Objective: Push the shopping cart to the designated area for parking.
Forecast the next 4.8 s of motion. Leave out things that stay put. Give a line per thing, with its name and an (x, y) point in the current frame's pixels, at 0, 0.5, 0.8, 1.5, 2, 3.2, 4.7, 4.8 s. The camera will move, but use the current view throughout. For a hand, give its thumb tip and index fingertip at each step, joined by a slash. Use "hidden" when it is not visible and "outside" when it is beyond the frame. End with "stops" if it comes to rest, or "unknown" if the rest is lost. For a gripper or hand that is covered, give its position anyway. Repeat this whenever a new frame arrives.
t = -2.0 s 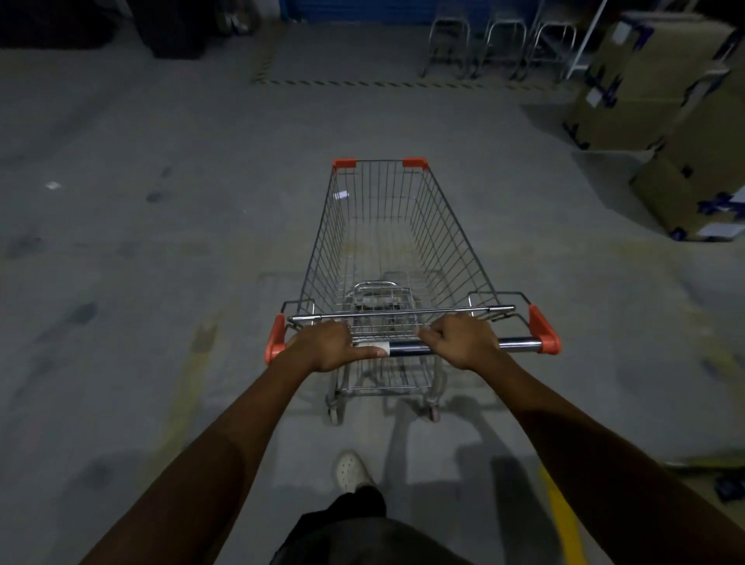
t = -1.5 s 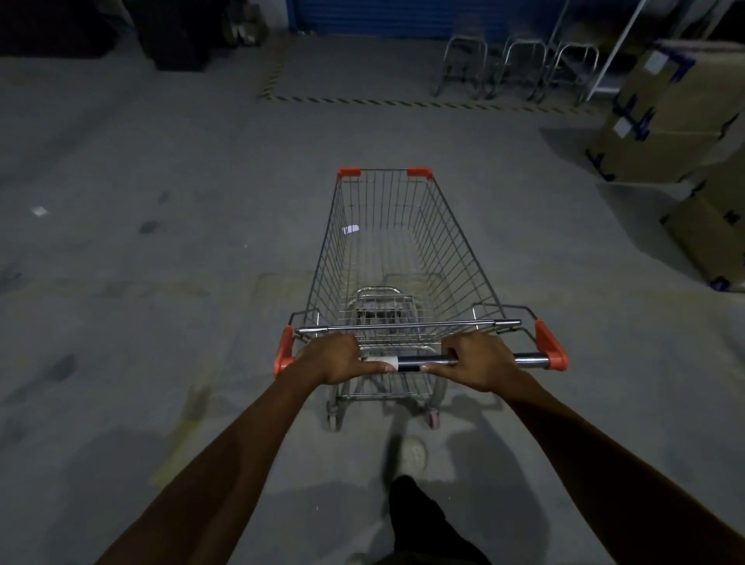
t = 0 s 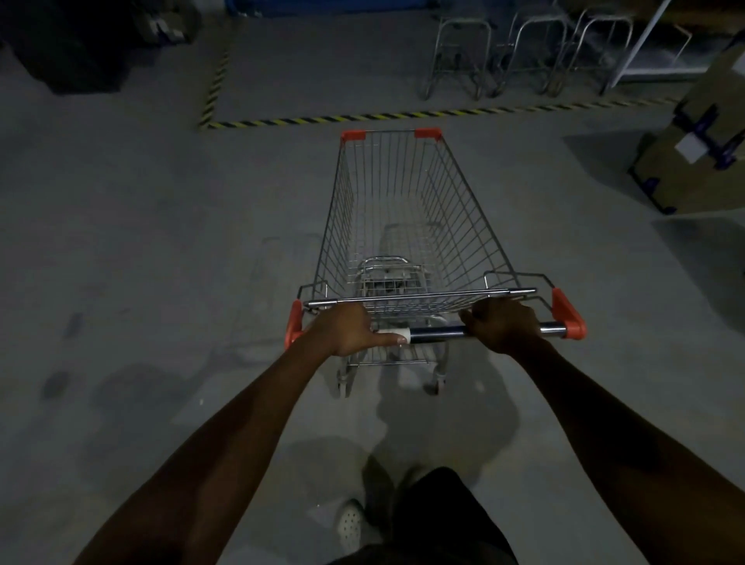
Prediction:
wire shopping cart with orange corners: (402, 238) (421, 135) (428, 94) (433, 25) outside outside outside outside
left hand: (405, 337)/(363, 347) (424, 181)/(396, 198) (436, 124)/(400, 143) (432, 37)/(411, 47) outside/(420, 13) outside outside outside
right hand: (459, 310)/(477, 320) (464, 175)/(476, 188) (468, 127)/(477, 140) (459, 42)/(467, 53) outside/(469, 12) outside outside outside

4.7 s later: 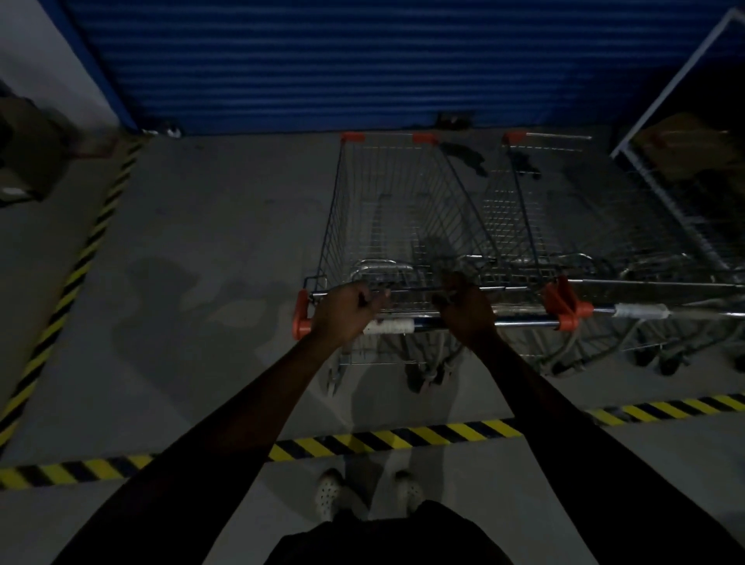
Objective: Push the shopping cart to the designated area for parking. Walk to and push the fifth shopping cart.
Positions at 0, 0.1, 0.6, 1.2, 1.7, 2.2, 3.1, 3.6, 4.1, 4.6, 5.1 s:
wire shopping cart with orange corners: (405, 239) (417, 249) (417, 249) (417, 249) hidden hidden hidden hidden hidden hidden hidden
left hand: (388, 290)/(369, 312) (382, 284)/(369, 300) (314, 292)/(310, 306) outside unknown
right hand: (428, 299)/(437, 290) (426, 292)/(436, 280) (364, 271)/(359, 266) outside unknown

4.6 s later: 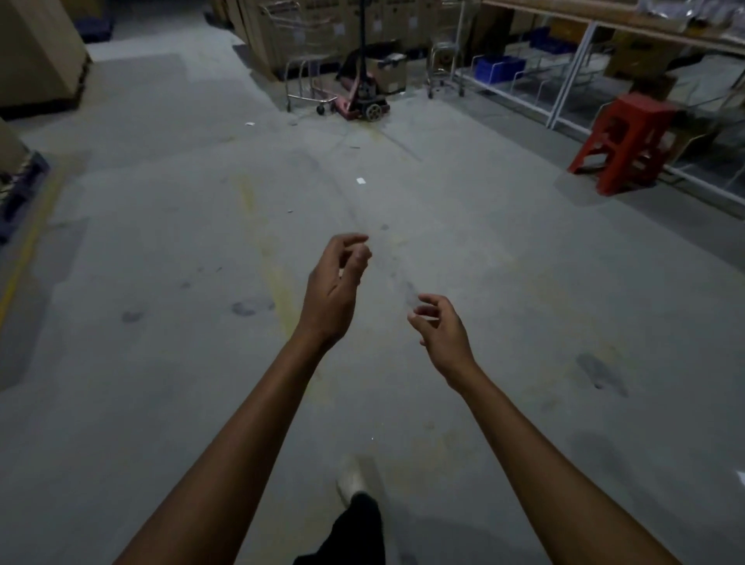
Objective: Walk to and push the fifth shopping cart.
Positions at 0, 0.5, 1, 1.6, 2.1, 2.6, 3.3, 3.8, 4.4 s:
left hand: (363, 245)/(368, 240) (323, 117)/(325, 125) (329, 105)/(328, 118) outside/(291, 4) (278, 62)/(280, 69) (284, 48)/(284, 58) (275, 13)/(276, 16) (284, 35)/(284, 42) outside
right hand: (409, 314)/(416, 299) (359, 166)/(363, 159) (339, 17)/(342, 8) (322, 73)/(325, 74) (283, 29)/(285, 30) (288, 23)/(291, 26) (288, 35)/(290, 35) outside (284, 13)/(287, 14)

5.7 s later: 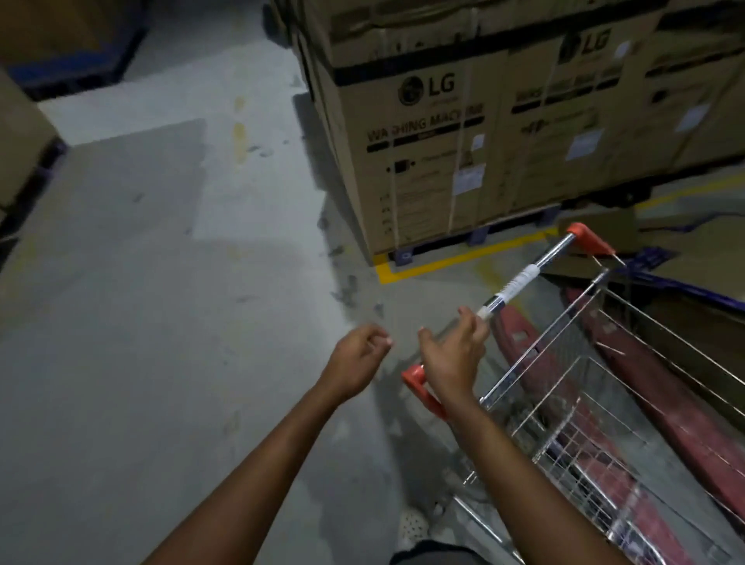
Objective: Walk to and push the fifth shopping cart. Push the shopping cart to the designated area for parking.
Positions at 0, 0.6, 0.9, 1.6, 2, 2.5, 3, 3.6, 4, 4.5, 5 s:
wire shopping cart with orange corners: (605, 431) (660, 514) (665, 538) (565, 524) (527, 519) (516, 541) outside outside outside hidden hidden
left hand: (392, 339)/(387, 343) (503, 270)/(517, 267) (482, 287)/(509, 289) (358, 332)/(373, 326) (338, 311)/(357, 302) (342, 307)/(364, 302) (382, 349)/(406, 345) (411, 530)/(444, 526) outside outside unknown
right hand: (423, 330)/(458, 310) (487, 307)/(517, 305) (476, 319)/(498, 325) (315, 374)/(322, 395) (299, 342)/(301, 359) (303, 336)/(299, 353) (327, 382)/(315, 389) outside outside unknown

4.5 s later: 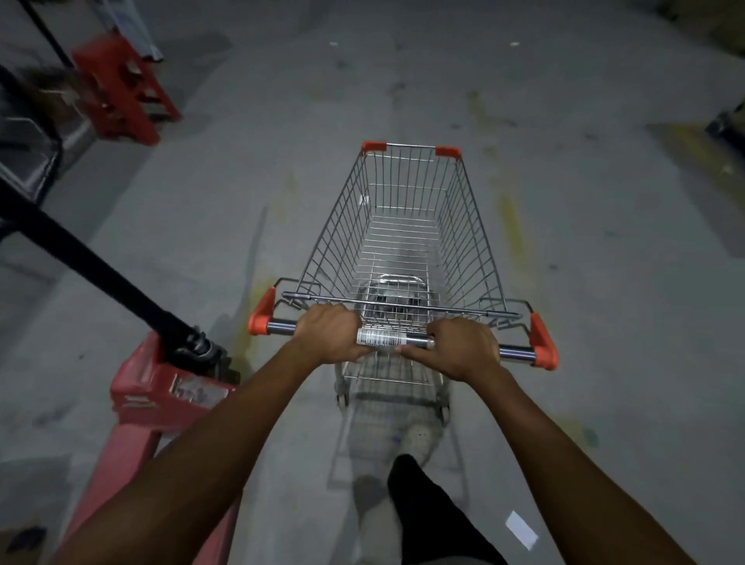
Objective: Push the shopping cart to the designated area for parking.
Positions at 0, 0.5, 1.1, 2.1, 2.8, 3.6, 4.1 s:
wire shopping cart with orange corners: (404, 247) (403, 133) (367, 60) outside outside outside outside
left hand: (381, 348)/(347, 334) (390, 209)/(371, 212) (355, 108)/(343, 117) (382, 21)/(373, 31) outside/(398, 1) outside outside
right hand: (395, 349)/(429, 344) (398, 202)/(424, 215) (362, 107)/(385, 120) (386, 23)/(404, 36) outside outside outside

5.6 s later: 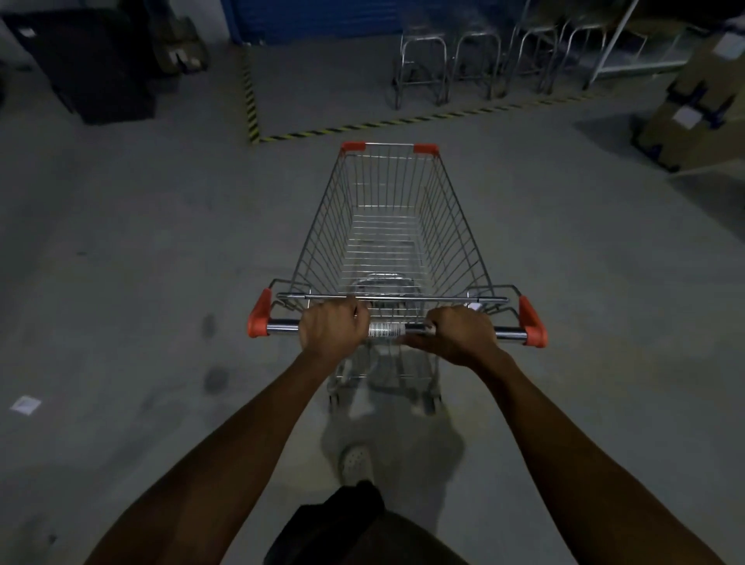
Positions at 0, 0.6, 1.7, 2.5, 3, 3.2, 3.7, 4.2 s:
wire shopping cart with orange corners: (390, 242) (379, 110) (356, 7) outside outside outside outside outside
left hand: (356, 305)/(346, 323) (356, 144)/(349, 159) (343, 35)/(339, 48) outside/(333, 3) outside outside outside outside
right hand: (397, 337)/(432, 336) (384, 166)/(408, 173) (362, 32)/(381, 47) outside/(368, 5) outside outside outside outside

